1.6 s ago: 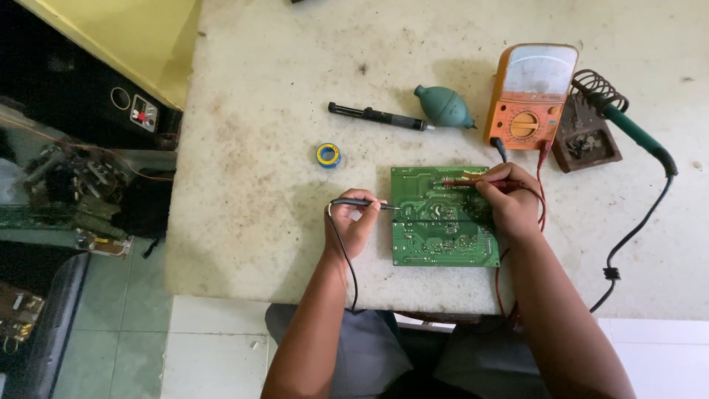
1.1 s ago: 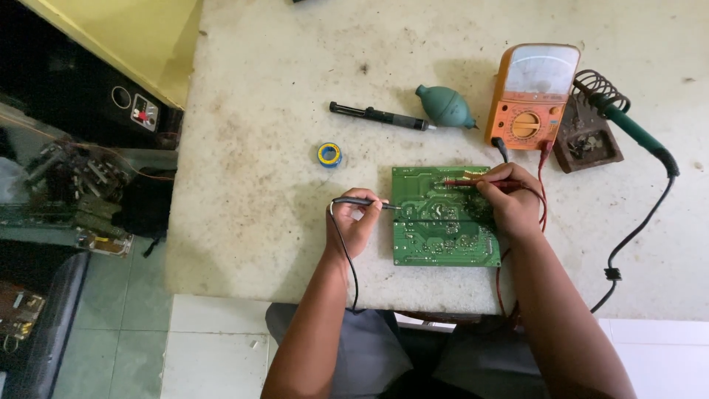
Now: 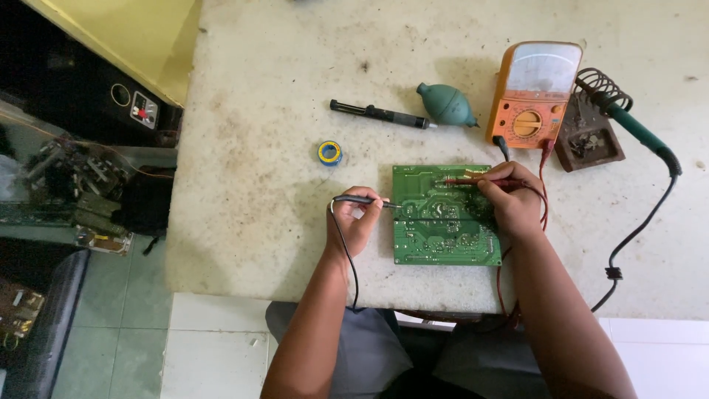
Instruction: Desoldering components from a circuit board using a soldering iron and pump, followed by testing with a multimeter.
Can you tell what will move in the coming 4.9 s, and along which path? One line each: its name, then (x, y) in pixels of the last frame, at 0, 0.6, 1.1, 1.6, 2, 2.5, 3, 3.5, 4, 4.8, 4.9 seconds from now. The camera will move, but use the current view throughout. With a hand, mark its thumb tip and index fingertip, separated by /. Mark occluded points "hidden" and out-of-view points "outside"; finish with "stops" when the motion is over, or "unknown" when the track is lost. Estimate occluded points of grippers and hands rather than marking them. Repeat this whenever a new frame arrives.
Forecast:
red multimeter probe: (473, 182) (473, 181) (473, 181) (473, 181) (474, 182) (473, 182) (474, 182) (473, 182) (499, 185) (499, 200) (497, 200)
right hand: (479, 182)/(489, 178) (476, 183)/(487, 179) (477, 183)/(486, 179) (478, 182)/(487, 178) (478, 182)/(486, 178) (477, 183)/(487, 179) (479, 183)/(487, 179) (478, 183)/(487, 179) (500, 188)/(512, 188) (499, 202)/(509, 202) (499, 201)/(509, 202)

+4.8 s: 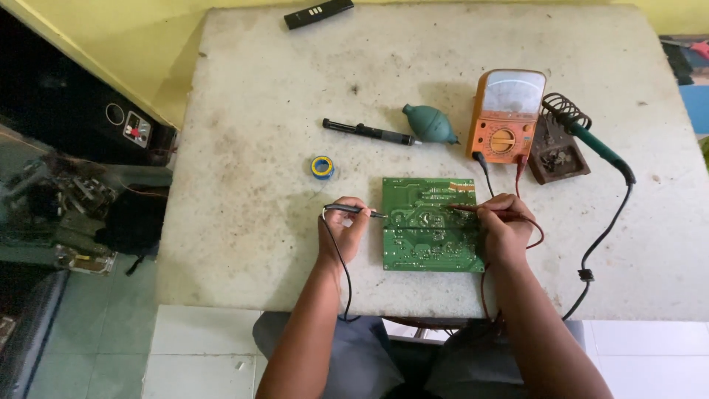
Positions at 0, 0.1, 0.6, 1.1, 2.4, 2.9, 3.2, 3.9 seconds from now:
red multimeter probe: (481, 209) (479, 209) (479, 209) (479, 208) (476, 224) stops
right hand: (481, 211)/(490, 211) (481, 210)/(490, 211) (480, 210)/(489, 210) (479, 210)/(488, 209) (475, 223)/(484, 222) stops

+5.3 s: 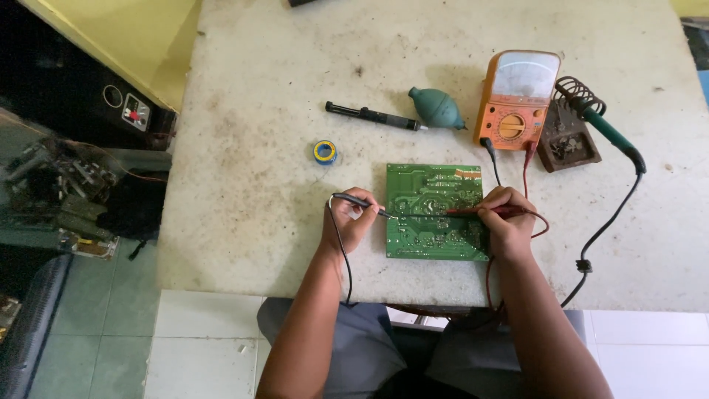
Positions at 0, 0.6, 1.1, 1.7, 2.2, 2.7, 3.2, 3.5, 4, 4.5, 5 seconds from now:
black multimeter probe: (359, 202) (360, 202) (361, 202) (359, 204) (359, 203) (359, 205) (428, 208) stops
red multimeter probe: (476, 211) (477, 211) (515, 227) (494, 230) (494, 229) (494, 230) (494, 231) (495, 231) (494, 229) (496, 230) (489, 231)
left hand: (377, 209)/(376, 207) (378, 209)/(376, 207) (377, 209)/(376, 207) (376, 209)/(375, 208) (377, 209)/(375, 207) (376, 208)/(374, 206) (442, 209)/(441, 206) stops
right hand: (478, 211)/(489, 210) (479, 210)/(491, 209) (511, 231)/(524, 234) (494, 232)/(500, 233) (494, 231)/(501, 235) (495, 231)/(501, 235) (493, 231)/(497, 230) (493, 231)/(498, 230) (492, 232)/(499, 234) (491, 232)/(497, 234) (484, 232)/(493, 234)

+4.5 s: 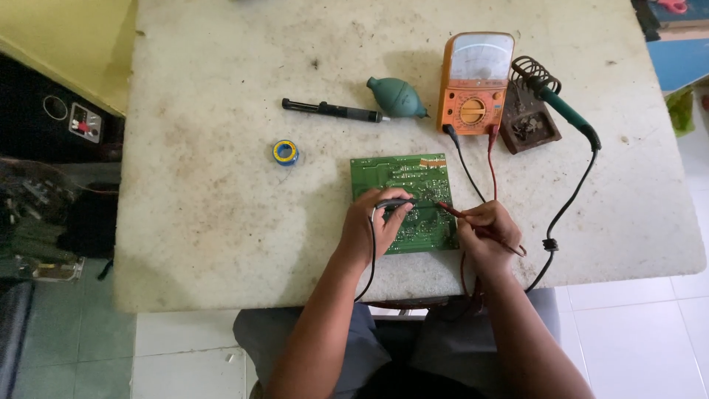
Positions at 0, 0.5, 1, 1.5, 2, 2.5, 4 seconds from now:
red multimeter probe: (464, 217) (458, 219) (458, 219) (456, 218) (456, 217) (480, 226) (471, 222)
right hand: (460, 220)/(466, 222) (453, 220)/(461, 222) (453, 220)/(461, 223) (453, 220)/(460, 222) (453, 221)/(460, 223) (483, 228)/(488, 234) (472, 223)/(476, 228)

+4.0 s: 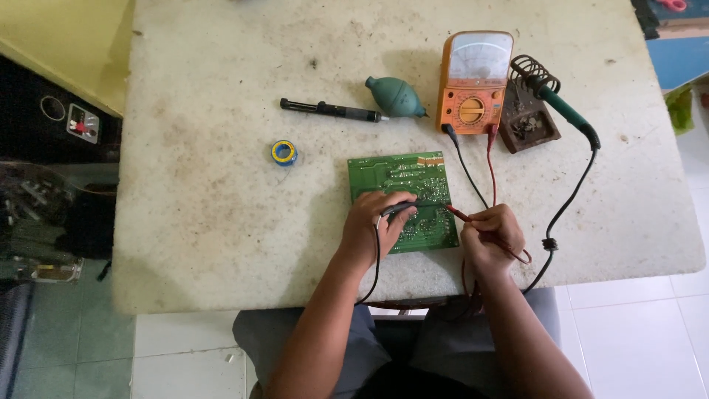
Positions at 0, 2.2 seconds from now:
black multimeter probe: (401, 206) (356, 203)
left hand: (413, 209)/(415, 201) (377, 203)/(376, 196)

